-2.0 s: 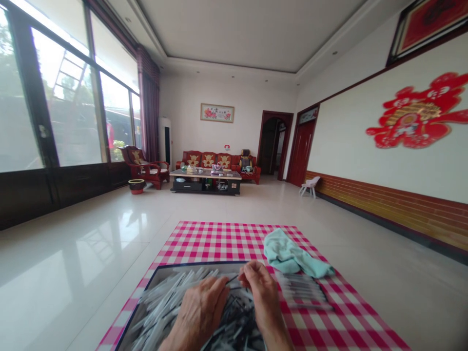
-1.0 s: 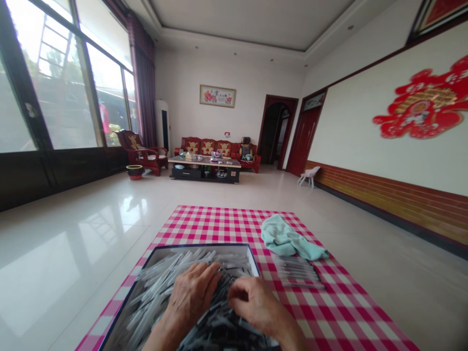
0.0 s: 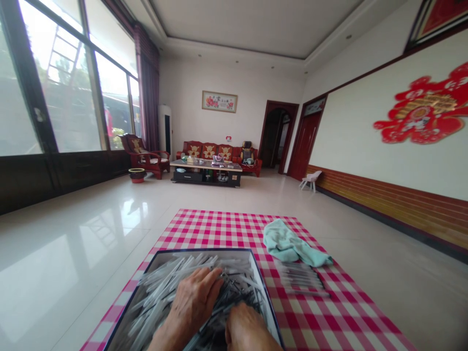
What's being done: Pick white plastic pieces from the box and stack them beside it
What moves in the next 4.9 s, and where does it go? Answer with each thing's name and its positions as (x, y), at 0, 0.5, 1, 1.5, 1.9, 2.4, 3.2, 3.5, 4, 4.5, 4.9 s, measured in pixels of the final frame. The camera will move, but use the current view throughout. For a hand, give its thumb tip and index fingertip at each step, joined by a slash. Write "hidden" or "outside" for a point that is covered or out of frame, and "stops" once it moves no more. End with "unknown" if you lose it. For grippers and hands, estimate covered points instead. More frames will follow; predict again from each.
small dark pen tip: hidden (231, 282) (232, 272) (229, 272) (230, 274) hidden hidden hidden hidden hidden hidden
left hand: (220, 281)/(224, 273) (220, 283)/(228, 274) (227, 277)/(234, 274) (227, 278)/(229, 289) (225, 280)/(226, 291) (230, 282)/(230, 292) (228, 282)/(231, 291) (227, 282)/(230, 290) (228, 281)/(231, 290) (227, 283)/(230, 292) (227, 283)/(228, 293)
right hand: (230, 341)/(223, 344) (234, 296)/(230, 295) (233, 270)/(232, 271) (231, 271)/(230, 274) (232, 274)/(231, 276) (235, 270)/(235, 286) (238, 268)/(237, 287) (236, 274)/(236, 283) (241, 266)/(238, 286) (236, 268)/(235, 289) (234, 271)/(238, 290)

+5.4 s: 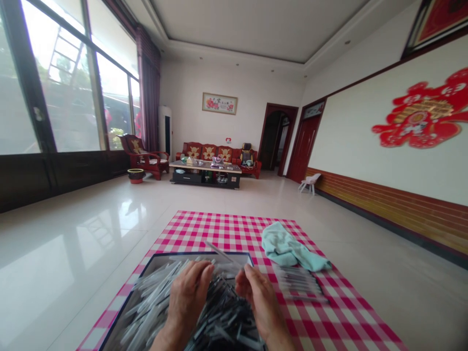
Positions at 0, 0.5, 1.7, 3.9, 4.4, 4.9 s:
translucent white pen barrel: (224, 254) (211, 256) (200, 263) (194, 258) (202, 265) (209, 267)
translucent pen cap: hidden hidden hidden hidden (217, 284) (222, 271)
left hand: (210, 268)/(213, 266) (211, 268)/(215, 254) (195, 265)/(199, 266) (193, 259)/(196, 261) (201, 267)/(202, 276) (209, 273)/(215, 269)
right hand: (245, 264)/(237, 276) (206, 304)/(199, 310) (232, 301)/(223, 303) (161, 344)/outside (222, 266)/(216, 276) (226, 266)/(226, 268)

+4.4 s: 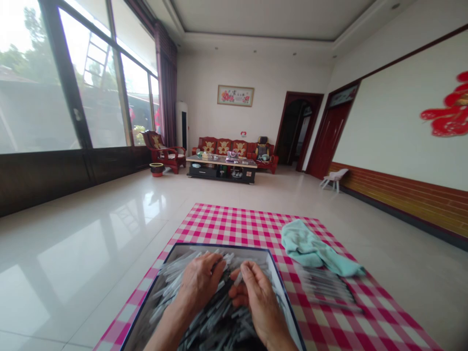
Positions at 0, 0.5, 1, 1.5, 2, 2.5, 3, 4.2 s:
translucent white pen barrel: (222, 258) (229, 261) (232, 267) (232, 274) (232, 274) (236, 277) (238, 275) (239, 270)
translucent pen cap: (238, 279) (243, 267) (240, 268) (240, 273) (238, 273) hidden hidden hidden
left hand: (221, 260)/(222, 269) (229, 267)/(235, 264) (230, 271)/(237, 268) (232, 277)/(233, 286) (232, 275)/(227, 289) (235, 278)/(229, 294) (236, 275)/(233, 291) (236, 275)/(240, 284)
right hand: (244, 262)/(236, 271) (248, 262)/(247, 264) (245, 268)/(244, 265) (241, 270)/(239, 268) (242, 269)/(241, 267) (245, 268)/(244, 281) (246, 264)/(244, 282) (248, 263)/(248, 283)

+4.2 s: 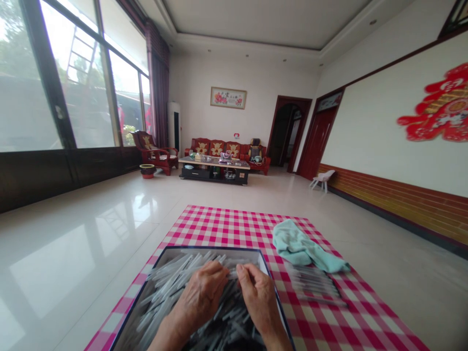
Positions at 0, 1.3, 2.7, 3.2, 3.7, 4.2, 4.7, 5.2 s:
translucent white pen barrel: (230, 271) (234, 274) (231, 271) (231, 269) (240, 264) (243, 261) (318, 302) (310, 300)
left hand: (227, 276)/(231, 285) (226, 278)/(227, 291) (230, 273)/(228, 297) (227, 273)/(225, 290) (227, 274)/(232, 280) (227, 272)/(232, 273) (222, 268)/(228, 264) (218, 264)/(224, 261)
right hand: (239, 263)/(239, 284) (242, 263)/(244, 286) (242, 264)/(232, 261) (240, 262)/(229, 261) unknown

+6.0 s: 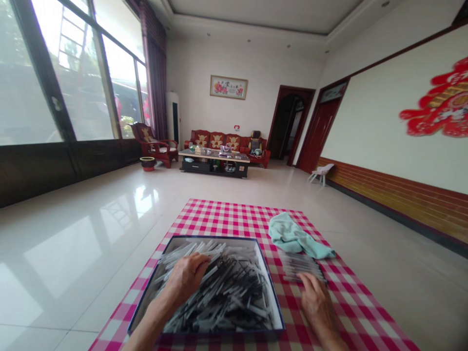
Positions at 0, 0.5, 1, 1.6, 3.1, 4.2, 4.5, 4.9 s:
translucent white pen barrel: hidden hidden hidden hidden (225, 253) (234, 260) (235, 259) (232, 257)
thin dark pen refill: hidden hidden hidden hidden hidden (259, 259) (246, 258) hidden
left hand: (207, 261)/(212, 264) (208, 274)/(215, 275) (209, 278)/(217, 279) (197, 262)/(203, 256) (226, 262)/(234, 251) (232, 265)/(239, 261) (233, 265)/(239, 258) (232, 263)/(235, 263)
right hand: (309, 289)/(296, 274) (306, 285)/(296, 275) (253, 285)/(241, 282) (257, 283)/(244, 282) (252, 279)/(245, 278) (276, 256)/(275, 255) (260, 251)/(262, 251) (239, 256)/(235, 257)

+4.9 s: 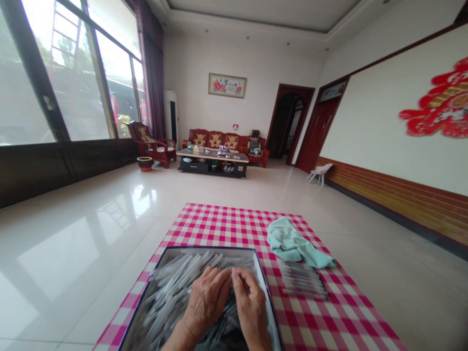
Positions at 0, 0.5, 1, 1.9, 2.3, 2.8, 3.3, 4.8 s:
translucent white pen barrel: (229, 273) (226, 270) (226, 272) (231, 275) (231, 276) (231, 278) (231, 279) (235, 283)
left hand: (229, 280)/(233, 279) (226, 276)/(230, 266) (227, 277)/(230, 272) (228, 280)/(235, 276) (230, 282)/(232, 289) (229, 283)/(233, 288) (230, 286)/(232, 292) (231, 289)/(232, 296)
right hand: (236, 274)/(232, 273) (245, 332)/(234, 343) (245, 336)/(233, 339) (239, 277)/(237, 271) (236, 278)/(234, 273) (237, 281)/(234, 277) (237, 279)/(234, 279) (246, 276)/(239, 288)

